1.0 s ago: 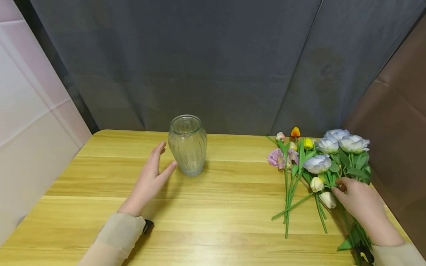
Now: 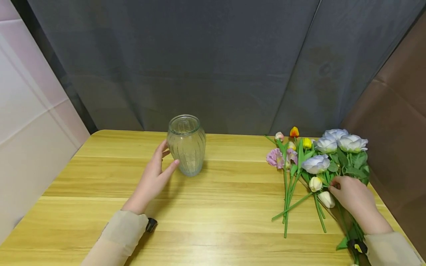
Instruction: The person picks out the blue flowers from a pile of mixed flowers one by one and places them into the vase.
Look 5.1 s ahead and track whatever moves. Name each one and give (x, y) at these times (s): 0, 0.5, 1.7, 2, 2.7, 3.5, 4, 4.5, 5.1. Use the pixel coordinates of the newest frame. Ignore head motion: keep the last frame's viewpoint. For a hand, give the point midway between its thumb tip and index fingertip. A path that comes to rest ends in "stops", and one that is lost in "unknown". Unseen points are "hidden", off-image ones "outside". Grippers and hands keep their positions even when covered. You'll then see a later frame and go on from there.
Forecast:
large pale blue rose: (317, 164) (315, 161) (305, 139) (298, 139) (292, 132) (306, 107) (314, 102) (315, 94) (313, 98)
right hand: (319, 188) (320, 185) (311, 165) (308, 163) (301, 155) (303, 138) (298, 135) (291, 128) (286, 130)

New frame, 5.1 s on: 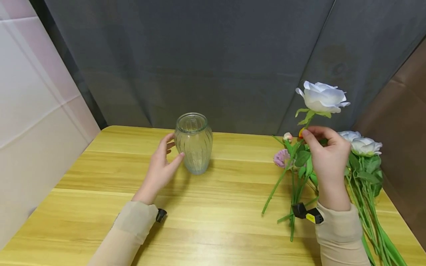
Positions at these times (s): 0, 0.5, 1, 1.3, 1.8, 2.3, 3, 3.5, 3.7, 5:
large pale blue rose: (323, 98) (320, 99) (313, 102) (307, 104) (295, 107) (288, 109) (254, 100) (202, 86) (172, 83) (63, 97)
left hand: (170, 142) (161, 141) (205, 151) (236, 157) (254, 168) (255, 172) (246, 165) (229, 149) (219, 141) (164, 113)
right hand: (293, 131) (292, 131) (285, 131) (278, 134) (269, 136) (264, 138) (264, 136) (269, 134) (266, 135) (223, 148)

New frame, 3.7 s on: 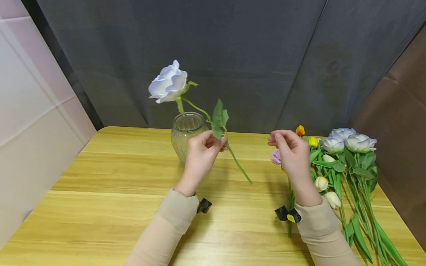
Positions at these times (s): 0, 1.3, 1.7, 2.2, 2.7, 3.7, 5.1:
large pale blue rose: (168, 83) (57, 97) (29, 106) (13, 121) (11, 122) (52, 96) (145, 89)
left hand: (217, 139) (161, 112) (146, 109) (129, 108) (125, 107) (149, 112) (167, 118)
right hand: (263, 133) (220, 146) (207, 142) (196, 140) stops

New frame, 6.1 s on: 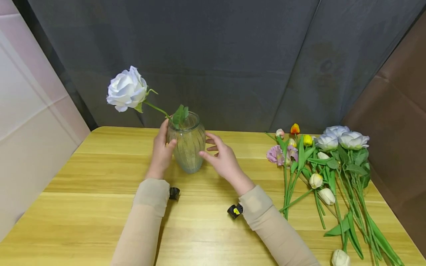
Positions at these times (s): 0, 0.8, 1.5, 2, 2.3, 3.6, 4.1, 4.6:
right hand: (194, 142) (223, 133) (260, 138) (290, 145) (312, 150) unknown

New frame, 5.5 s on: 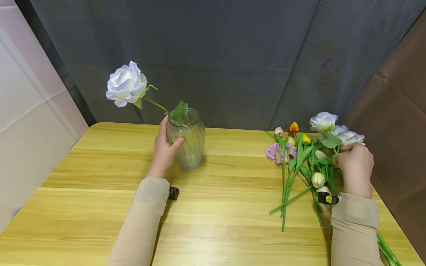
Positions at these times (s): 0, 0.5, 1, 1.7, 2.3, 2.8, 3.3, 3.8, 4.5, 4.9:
smaller pale blue rose: (324, 121) (319, 110) (307, 104) (291, 100) (284, 94) (285, 90) (277, 91) (271, 91) (261, 96) (256, 98)
left hand: (170, 124) (170, 124) (171, 124) (171, 126) (170, 127) (168, 128) (164, 135) (207, 147) (236, 163) (242, 169)
right hand: (327, 154) (324, 144) (313, 141) (298, 140) (288, 140) (280, 140) (272, 140) (265, 143) (252, 149) (248, 151)

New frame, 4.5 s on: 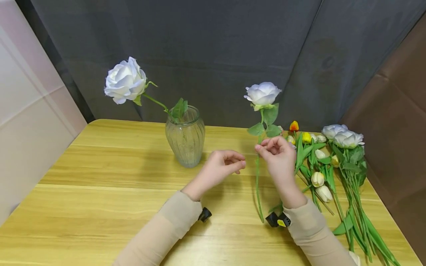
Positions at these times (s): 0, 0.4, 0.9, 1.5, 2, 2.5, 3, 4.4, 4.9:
smaller pale blue rose: (262, 94) (257, 96) (255, 97) (259, 99) (249, 89) (213, 63) (167, 37) (61, 18) (57, 29)
left hand: (236, 162) (242, 168) (244, 172) (243, 172) (236, 164) (220, 145) (199, 130) (155, 112) (155, 113)
right hand: (252, 148) (248, 150) (246, 151) (247, 150) (246, 146) (243, 147) (238, 150) (202, 138) (189, 134)

